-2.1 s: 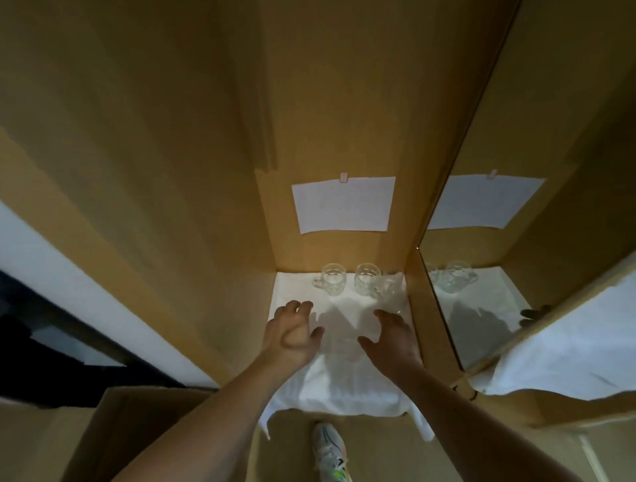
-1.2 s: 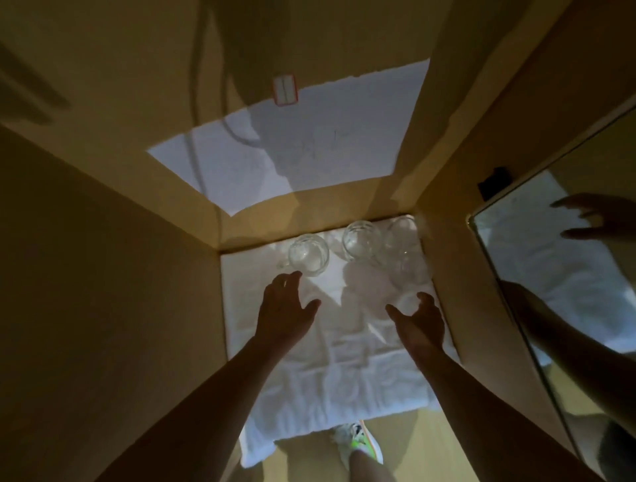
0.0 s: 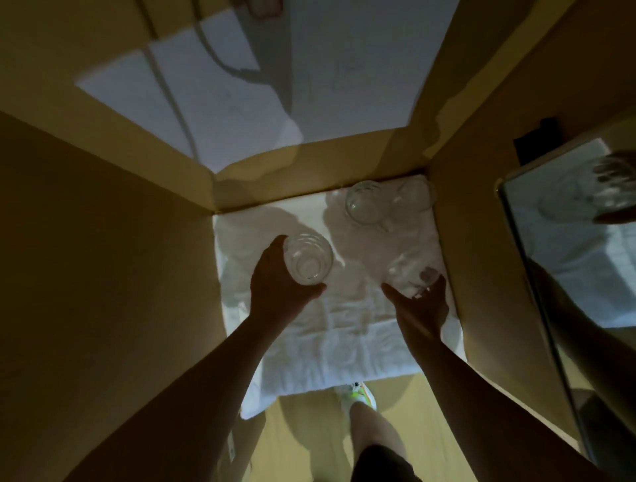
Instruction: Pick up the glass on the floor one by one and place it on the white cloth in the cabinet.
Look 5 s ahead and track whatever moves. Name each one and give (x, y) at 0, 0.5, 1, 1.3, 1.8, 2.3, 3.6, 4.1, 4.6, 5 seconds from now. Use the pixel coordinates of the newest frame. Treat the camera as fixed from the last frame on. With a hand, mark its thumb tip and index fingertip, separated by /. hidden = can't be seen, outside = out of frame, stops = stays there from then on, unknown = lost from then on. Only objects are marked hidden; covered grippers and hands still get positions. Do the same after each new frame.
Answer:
dimpled glass mug with handle: (308, 258) (255, 288) hidden hidden hidden hidden hidden hidden hidden hidden
left hand: (328, 289)/(289, 241) (301, 360)/(223, 257) unknown
right hand: (381, 286)/(422, 272) (361, 314)/(411, 269) unknown

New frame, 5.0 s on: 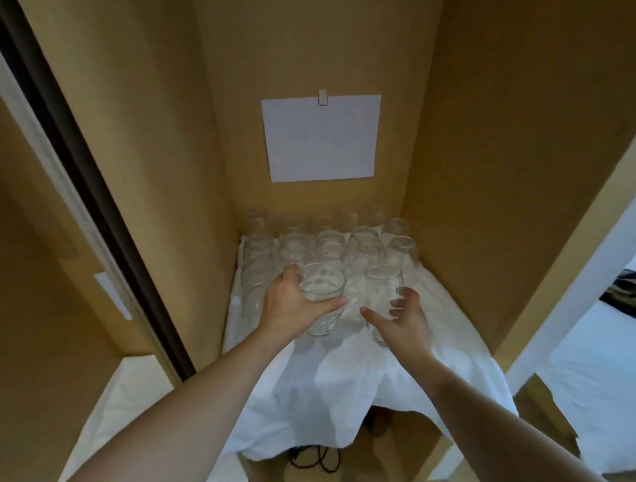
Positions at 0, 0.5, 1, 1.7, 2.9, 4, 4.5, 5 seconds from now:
dimpled glass mug with handle: (322, 297) (349, 311) (349, 317) (340, 310) (313, 303) (312, 305) (310, 302) (311, 299)
tall smooth clear glass: (385, 302) (391, 296) (394, 302) (395, 302) (396, 301) (366, 284) (346, 291) (352, 286)
left hand: (347, 295)/(306, 276) (380, 314)/(324, 294) (383, 331)/(321, 305) (362, 318)/(331, 316) (300, 306)/(348, 327) (331, 314)/(316, 269) (330, 311)/(314, 268) (336, 300)/(313, 264)
right hand: (361, 307)/(396, 287) (372, 321)/(396, 290) (383, 334)/(399, 296) (380, 330)/(401, 297) (377, 328)/(401, 296) (364, 306)/(361, 255) (349, 303)/(343, 255) (356, 302)/(354, 250)

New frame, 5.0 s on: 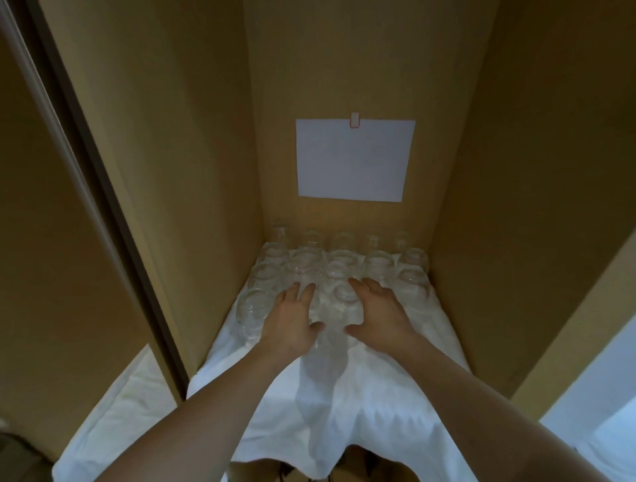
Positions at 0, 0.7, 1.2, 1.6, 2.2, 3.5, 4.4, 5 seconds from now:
left hand: (324, 321)/(310, 280) (261, 358)/(243, 314) (105, 419)/(99, 367) outside/(9, 428) (5, 419)/(9, 378) (132, 334)/(140, 314) (206, 353)/(205, 335) (224, 358)/(226, 336)
right hand: (342, 326)/(352, 273) (278, 375)/(281, 317) (131, 443)/(152, 371) outside/(64, 440) (27, 429)/(63, 375) (140, 360)/(174, 346) (223, 362)/(245, 363) (234, 353)/(256, 349)

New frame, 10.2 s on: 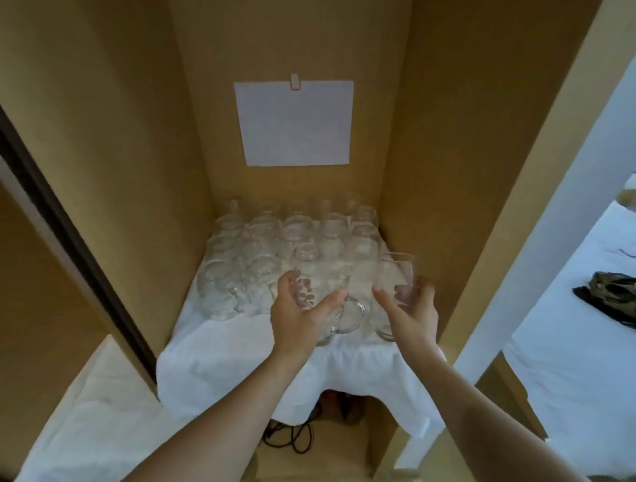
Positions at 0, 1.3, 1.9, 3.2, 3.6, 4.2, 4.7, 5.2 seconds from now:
dimpled glass mug with handle: (322, 301) (326, 300) (325, 300) (356, 302) (380, 310) (382, 299) (378, 276) (367, 273)
tall smooth clear glass: (395, 295) (383, 289) (354, 268) (341, 259) stops
left hand: (346, 292)/(306, 269) (345, 332)/(312, 284) (341, 334)/(315, 286) (369, 334)/(333, 283) (391, 308)/(366, 295) (368, 270)/(362, 253) (315, 260)/(310, 241) (319, 237)/(313, 226)
right hand: (375, 286)/(407, 282) (360, 313)/(393, 284) (357, 289)/(349, 246) (382, 291)/(394, 273) (388, 335)/(387, 299) (367, 319)/(400, 290) (366, 288)/(393, 269) (345, 258)/(385, 230)

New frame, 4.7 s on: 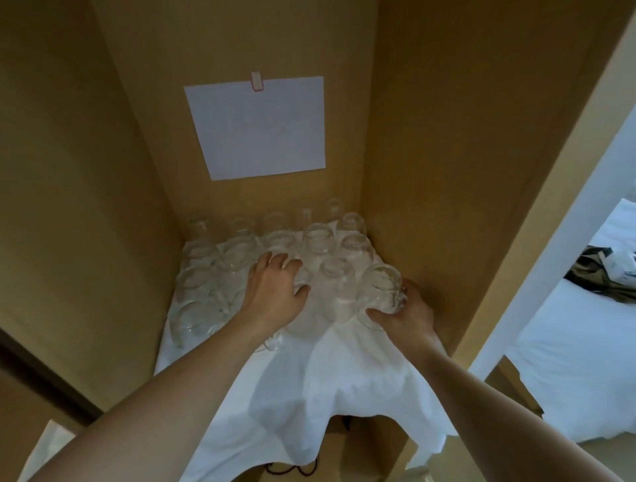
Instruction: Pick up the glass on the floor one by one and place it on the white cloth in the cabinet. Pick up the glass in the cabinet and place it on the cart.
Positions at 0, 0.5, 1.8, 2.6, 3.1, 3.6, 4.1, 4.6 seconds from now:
dimpled glass mug with handle: (380, 293) (369, 295) hidden hidden (324, 270) (324, 270) hidden hidden
tall smooth clear glass: (199, 228) (199, 228) (196, 220) (201, 219) (182, 160) (215, 134) (376, 190) outside
dimpled glass mug with handle: (241, 227) (241, 227) (235, 215) (235, 217) (253, 153) (322, 126) (512, 235) outside
left hand: (307, 284)/(298, 262) (309, 259)/(299, 245) (209, 221)/(197, 205) (216, 225)/(204, 205) (206, 153)/(165, 158) (218, 137)/(229, 148) (410, 213)/(407, 195) outside
right hand: (368, 308)/(392, 281) (342, 279)/(380, 241) (228, 227)/(234, 212) (233, 231)/(233, 214) (241, 135)/(270, 120) (321, 120)/(317, 120) (527, 259)/(484, 234) unknown

